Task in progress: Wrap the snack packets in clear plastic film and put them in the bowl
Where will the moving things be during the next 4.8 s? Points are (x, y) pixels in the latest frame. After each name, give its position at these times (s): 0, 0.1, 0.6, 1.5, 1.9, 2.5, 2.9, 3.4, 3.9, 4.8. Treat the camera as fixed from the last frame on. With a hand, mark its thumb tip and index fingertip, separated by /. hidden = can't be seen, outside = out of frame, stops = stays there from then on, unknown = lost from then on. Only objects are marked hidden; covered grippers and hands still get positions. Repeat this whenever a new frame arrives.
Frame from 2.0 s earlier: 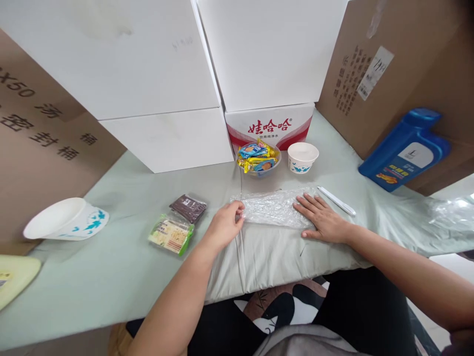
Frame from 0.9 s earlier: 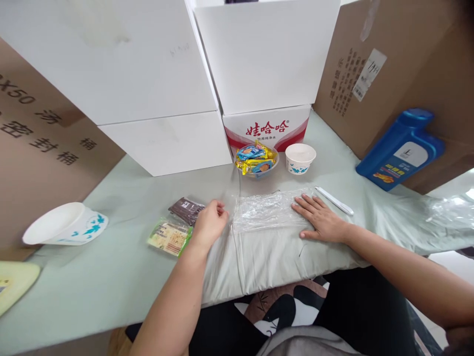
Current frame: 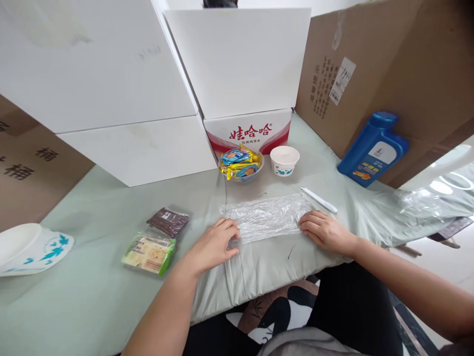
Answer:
clear plastic film: (267, 219) (268, 220) (270, 232) (282, 236) (287, 251) (276, 228) (273, 240) (274, 228) (272, 221) (265, 225)
left hand: (235, 246)/(238, 243) (234, 244)/(234, 249) (232, 229)/(232, 227) (265, 254)/(266, 234) (272, 272)/(280, 254) (267, 271)/(279, 252) (264, 255)/(271, 242) (265, 266)/(270, 241) (263, 266)/(267, 243) (255, 243)/(259, 239)
right hand: (305, 230)/(300, 232) (307, 231)/(302, 233) (304, 220)/(302, 217) (322, 268)/(308, 238) (314, 273)/(303, 276) (272, 209)/(269, 206) (266, 241)/(256, 218) (279, 247)/(271, 230) (276, 217)/(271, 218) (268, 237)/(258, 218)

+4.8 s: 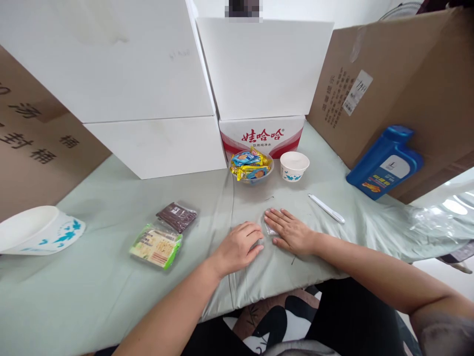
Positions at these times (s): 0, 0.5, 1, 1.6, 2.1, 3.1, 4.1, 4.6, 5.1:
clear plastic film: (270, 229) (291, 148) hidden hidden hidden hidden hidden hidden hidden
brown snack packets: (177, 217) (177, 217) (169, 217) (249, 225) (264, 220) (268, 221) (272, 216) (271, 220) (272, 227)
clear plastic film: hidden hidden hidden (254, 223) (268, 218) (271, 218) (267, 205) (276, 208) (275, 227)
white utility knife: (327, 209) (327, 209) (327, 209) (309, 208) (293, 217) (321, 212) stops
left hand: (261, 246)/(264, 242) (260, 247)/(263, 243) (214, 212)/(201, 201) (247, 223)/(246, 216) (260, 229)/(258, 215) (262, 235)/(272, 234) (245, 219)/(247, 213) (253, 233)/(255, 234) (255, 237)/(257, 222)
right hand: (272, 242)/(263, 222) (291, 158)/(288, 153) (283, 161)/(290, 166) (311, 206)/(306, 204) (296, 219)/(288, 217) (279, 230)/(270, 218) (290, 208)/(286, 202) (287, 221)/(282, 205) (295, 246)/(297, 238)

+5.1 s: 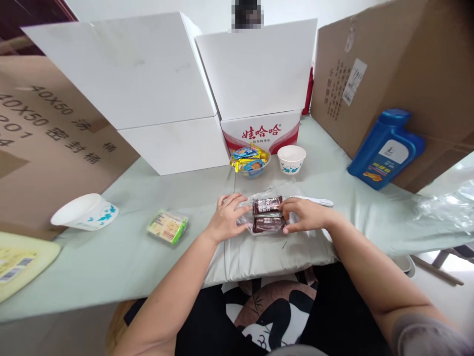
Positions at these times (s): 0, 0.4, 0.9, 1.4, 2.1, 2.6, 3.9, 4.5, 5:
brown snack packets: (267, 215) (267, 215) (267, 215) (271, 216) (276, 204) (255, 143) (259, 156) stops
clear plastic film: (267, 212) (268, 227) (271, 239) (267, 241) (270, 237) (267, 220) (272, 234) (275, 235) (270, 221)
left hand: (249, 221)/(251, 208) (242, 242)/(247, 246) (259, 233)/(263, 233) (269, 208)/(271, 198) (273, 215)/(276, 199) (254, 155)/(255, 140) (249, 282)/(253, 265) (237, 235)/(234, 232) (236, 213)/(233, 211)
right hand: (283, 228)/(287, 221) (294, 229)/(287, 225) (292, 230)/(292, 225) (296, 238)/(291, 217) (298, 241)/(293, 219) (299, 240)/(293, 221) (318, 266)/(290, 237) (301, 222)/(297, 228) (298, 209)/(293, 203)

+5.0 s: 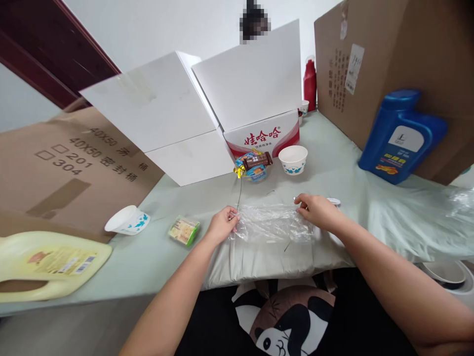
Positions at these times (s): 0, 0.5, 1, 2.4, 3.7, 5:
left hand: (239, 217)/(237, 215) (231, 206)/(228, 204) (266, 237)/(270, 224) (248, 211)/(248, 213) (254, 213)/(256, 212) (224, 193)/(226, 200)
right hand: (299, 211)/(295, 205) (299, 207)/(298, 205) (304, 200)/(303, 197) (298, 232)/(287, 211) (299, 210)/(298, 208) (288, 230)/(282, 219)

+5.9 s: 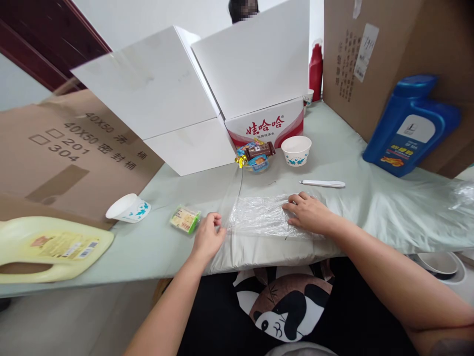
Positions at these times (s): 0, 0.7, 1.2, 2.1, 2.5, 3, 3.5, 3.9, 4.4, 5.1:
clear plastic film: (264, 217) (279, 214) (284, 212) (277, 210) (289, 214) (293, 222) (276, 211) (267, 209) (270, 215) (284, 221)
left hand: (223, 227)/(223, 219) (268, 239)/(267, 216) (238, 232)/(243, 234) (252, 216)/(256, 212) (266, 219)/(267, 214) (314, 246)/(319, 245) (256, 202)/(256, 205) (251, 205)/(249, 201) (255, 209)/(257, 206) (265, 235)/(282, 232)
right hand: (290, 219)/(284, 208) (299, 235)/(291, 218) (316, 226)/(312, 232) (296, 212)/(291, 211) (314, 211)/(308, 206) (306, 203)/(303, 210) (287, 228)/(279, 206) (278, 232)/(269, 217) (271, 251)/(264, 234) (291, 227)/(289, 231)

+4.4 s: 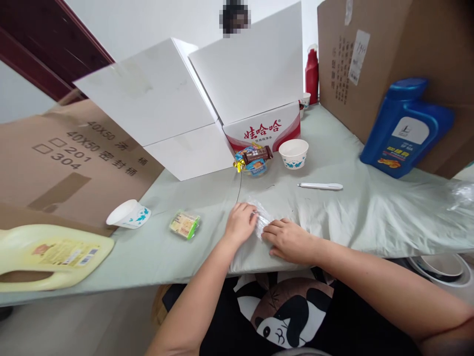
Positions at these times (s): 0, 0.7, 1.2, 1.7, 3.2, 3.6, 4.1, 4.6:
clear plastic film: (263, 222) (276, 227) (278, 223) (288, 230) hidden (371, 229) stops
white utility knife: (321, 186) (321, 186) (321, 186) (321, 186) (321, 186) (319, 187) (309, 184) (325, 193)
green cracker packet: (185, 225) (185, 225) (185, 225) (185, 225) (185, 225) (217, 211) (285, 211) (289, 210)
left hand: (253, 213)/(256, 210) (264, 240)/(280, 236) (263, 232)/(272, 221) (277, 237)/(285, 230) (227, 214)/(223, 202) (217, 217)/(216, 207) (265, 207)/(265, 202) (276, 215)/(270, 201)
right hand: (270, 255)/(262, 239) (289, 231)/(287, 235) (282, 211)/(282, 211) (284, 217)/(275, 213) (298, 217)/(298, 208) (313, 193)/(313, 186) (315, 189)/(307, 185) (333, 191)/(325, 190)

